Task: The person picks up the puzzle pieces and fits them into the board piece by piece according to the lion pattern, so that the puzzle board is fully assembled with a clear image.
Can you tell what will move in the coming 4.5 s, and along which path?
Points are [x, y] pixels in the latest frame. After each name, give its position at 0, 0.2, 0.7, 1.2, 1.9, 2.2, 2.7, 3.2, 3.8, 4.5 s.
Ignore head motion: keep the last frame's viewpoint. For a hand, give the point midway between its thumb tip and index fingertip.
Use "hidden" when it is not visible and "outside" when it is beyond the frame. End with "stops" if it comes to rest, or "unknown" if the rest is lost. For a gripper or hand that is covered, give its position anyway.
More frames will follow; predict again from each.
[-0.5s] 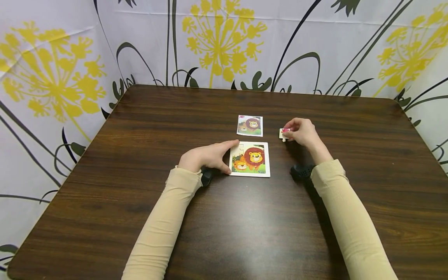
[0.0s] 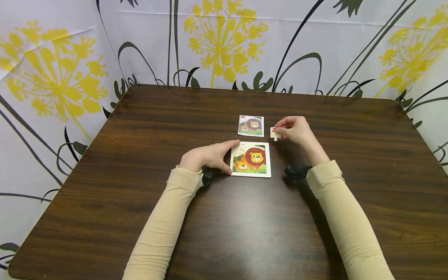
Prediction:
small cream jigsaw piece with a red mark: [275, 133] [267, 135] [251, 140] [243, 146] [239, 147] stops
right hand: [266, 130] [258, 131] [242, 137] [234, 143] [231, 145] [231, 145] [231, 145] stops

